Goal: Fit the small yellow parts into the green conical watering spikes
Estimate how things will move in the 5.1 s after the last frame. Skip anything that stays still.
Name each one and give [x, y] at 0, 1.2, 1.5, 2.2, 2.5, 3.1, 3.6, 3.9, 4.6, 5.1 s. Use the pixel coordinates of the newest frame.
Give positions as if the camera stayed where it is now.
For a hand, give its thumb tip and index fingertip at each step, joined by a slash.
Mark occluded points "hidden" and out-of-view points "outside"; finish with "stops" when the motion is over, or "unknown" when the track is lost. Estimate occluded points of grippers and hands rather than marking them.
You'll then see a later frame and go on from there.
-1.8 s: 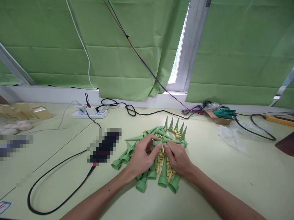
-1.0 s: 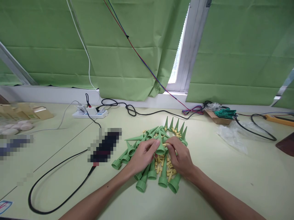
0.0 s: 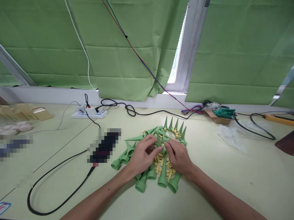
green conical watering spike: [159, 143] [163, 148] [163, 146] [160, 144] [160, 144] [160, 146] [159, 147] [159, 144] stops
left hand: [162, 145]/[158, 150] [162, 143]/[156, 154] [163, 147]/[160, 149] [161, 147]/[164, 141] [160, 147]/[165, 141] [158, 141]/[158, 142] [160, 140]/[159, 151] [162, 143]/[158, 151] [163, 147]/[157, 151] [161, 144]/[161, 142]

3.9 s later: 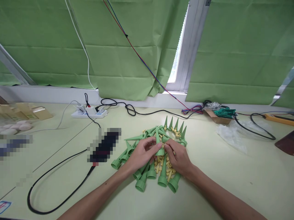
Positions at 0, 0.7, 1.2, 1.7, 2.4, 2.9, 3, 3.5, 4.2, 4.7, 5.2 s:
left hand: [162, 143]/[158, 151] [163, 146]/[157, 150] [161, 144]/[162, 142] [158, 140]/[158, 139] [159, 139]/[156, 155] [160, 141]/[157, 152] [160, 141]/[157, 152] [164, 146]/[159, 149] [163, 149]/[161, 141] [161, 146]/[161, 140] [160, 144]/[161, 140]
right hand: [166, 145]/[166, 152] [166, 145]/[169, 154] [165, 144]/[165, 151] [167, 142]/[166, 146] [167, 142]/[163, 143] [168, 142]/[164, 145] [168, 142]/[165, 146] [169, 142]/[170, 151] [169, 144]/[171, 153] [167, 145]/[169, 153] [165, 145]/[166, 152]

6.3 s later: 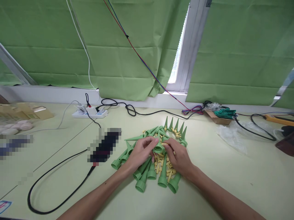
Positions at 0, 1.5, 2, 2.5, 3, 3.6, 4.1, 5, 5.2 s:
green conical watering spike: [158, 147] [160, 143] [158, 141] [159, 141] [161, 147] [162, 149] [160, 145] [158, 141] [158, 141]
left hand: [159, 139]/[160, 148] [161, 148]/[160, 145] [159, 144]/[160, 142] [160, 143]/[158, 139] [161, 140]/[160, 138] [161, 143]/[160, 140] [163, 148]/[162, 141] [159, 144]/[160, 136] [159, 144]/[158, 135]
right hand: [166, 146]/[163, 148] [165, 145]/[169, 153] [163, 146]/[166, 154] [166, 143]/[163, 146] [167, 144]/[162, 146] [166, 143]/[164, 147] [167, 143]/[169, 152] [165, 145]/[163, 149] [166, 145]/[163, 148]

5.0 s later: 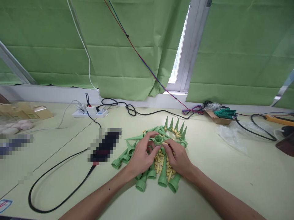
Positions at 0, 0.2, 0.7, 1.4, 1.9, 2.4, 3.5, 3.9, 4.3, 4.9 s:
green conical watering spike: [158, 141] [158, 141] [160, 141] [159, 147] [160, 142] [160, 143] [162, 144] [162, 147] [163, 149] [161, 144]
left hand: [160, 144]/[160, 136] [160, 144]/[159, 135] [156, 136]/[157, 151] [160, 139]/[160, 151] [163, 146]/[162, 145] [162, 147]/[159, 150] [159, 139]/[155, 152] [160, 141]/[155, 155] [163, 144]/[156, 151] [164, 148]/[162, 142]
right hand: [166, 145]/[163, 149] [166, 145]/[163, 148] [169, 143]/[165, 145] [167, 145]/[164, 150] [167, 144]/[170, 152] [166, 145]/[170, 153] [169, 143]/[167, 149] [168, 144]/[168, 151] [168, 143]/[170, 151] [168, 143]/[171, 153]

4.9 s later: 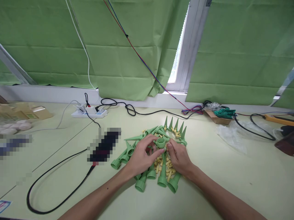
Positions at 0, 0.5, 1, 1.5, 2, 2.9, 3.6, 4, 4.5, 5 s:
left hand: [164, 149]/[162, 142] [160, 147]/[163, 143] [159, 141]/[156, 144] [160, 140]/[157, 151] [162, 146]/[161, 146] [159, 143]/[158, 140] [161, 143]/[154, 151] [163, 145]/[159, 148] [162, 147]/[163, 142] [161, 144]/[162, 135]
right hand: [168, 144]/[171, 153] [166, 145]/[169, 153] [166, 144]/[163, 146] [166, 145]/[162, 148] [167, 144]/[169, 152] [168, 142]/[168, 148] [167, 143]/[164, 146] [167, 143]/[168, 151] [168, 144]/[170, 152] [165, 146]/[168, 153]

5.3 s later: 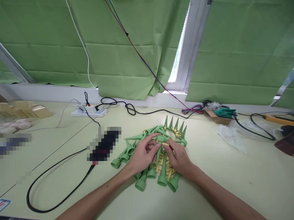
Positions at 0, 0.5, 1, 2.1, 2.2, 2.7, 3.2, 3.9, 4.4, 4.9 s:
green conical watering spike: [160, 145] [159, 147] [158, 148] [158, 148] [157, 148] [157, 148] [154, 141] [156, 144] stops
left hand: [162, 143]/[162, 134] [161, 142]/[161, 135] [161, 143]/[160, 134] [161, 141]/[158, 134] [161, 141]/[159, 136] [161, 141]/[163, 138] [159, 139]/[162, 143] [161, 142]/[157, 152] [159, 141]/[158, 150] [159, 141]/[153, 150]
right hand: [165, 146]/[168, 153] [164, 146]/[168, 153] [164, 145]/[167, 152] [162, 144]/[166, 153] [162, 143]/[166, 152] [164, 144]/[163, 147] [161, 147]/[162, 150] [161, 152]/[165, 159] stops

